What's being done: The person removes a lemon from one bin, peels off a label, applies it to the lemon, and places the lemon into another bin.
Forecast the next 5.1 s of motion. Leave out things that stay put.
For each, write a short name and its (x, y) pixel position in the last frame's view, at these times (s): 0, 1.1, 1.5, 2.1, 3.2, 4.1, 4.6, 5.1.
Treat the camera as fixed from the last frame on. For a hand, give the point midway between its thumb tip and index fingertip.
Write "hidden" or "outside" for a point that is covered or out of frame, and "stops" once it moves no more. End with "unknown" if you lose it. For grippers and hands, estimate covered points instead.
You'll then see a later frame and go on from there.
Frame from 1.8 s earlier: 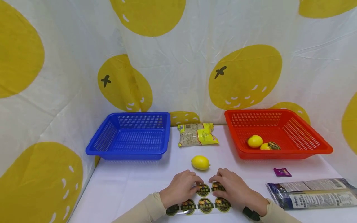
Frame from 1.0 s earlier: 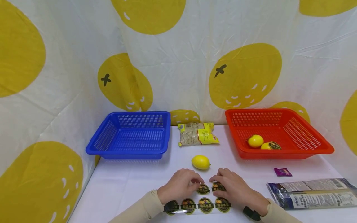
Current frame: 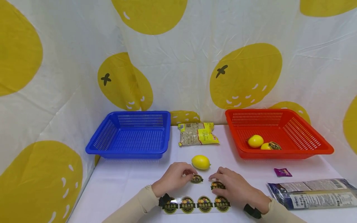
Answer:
round black and gold label: (196, 179) (194, 175) (192, 174) (192, 169) (193, 161) (197, 159) stops
left hand: (199, 177) (196, 172) (195, 171) (194, 166) (194, 157) (199, 157) stops
right hand: (214, 188) (206, 163) (205, 160) (202, 164) stops

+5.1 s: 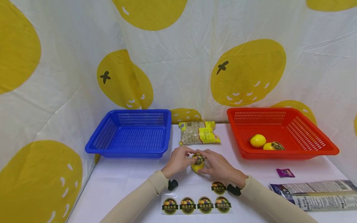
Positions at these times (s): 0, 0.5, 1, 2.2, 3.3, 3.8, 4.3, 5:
right hand: (200, 162) (203, 158) (204, 159) (205, 159) (204, 159) (205, 160) (205, 160) (219, 160)

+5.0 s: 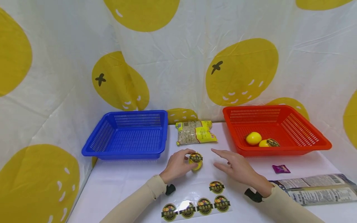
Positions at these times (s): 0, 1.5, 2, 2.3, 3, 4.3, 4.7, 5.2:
yellow lemon: (196, 163) (210, 153) (219, 139) (227, 130) (253, 122) (269, 131) (265, 128) (265, 130)
round black and gold label: (195, 158) (209, 151) (219, 136) (226, 128) (252, 119) (270, 130) (267, 126) (268, 128)
left hand: (201, 159) (217, 154) (227, 141) (234, 132) (260, 124) (277, 133) (273, 129) (272, 128)
right hand: (216, 159) (304, 144) (304, 147) stops

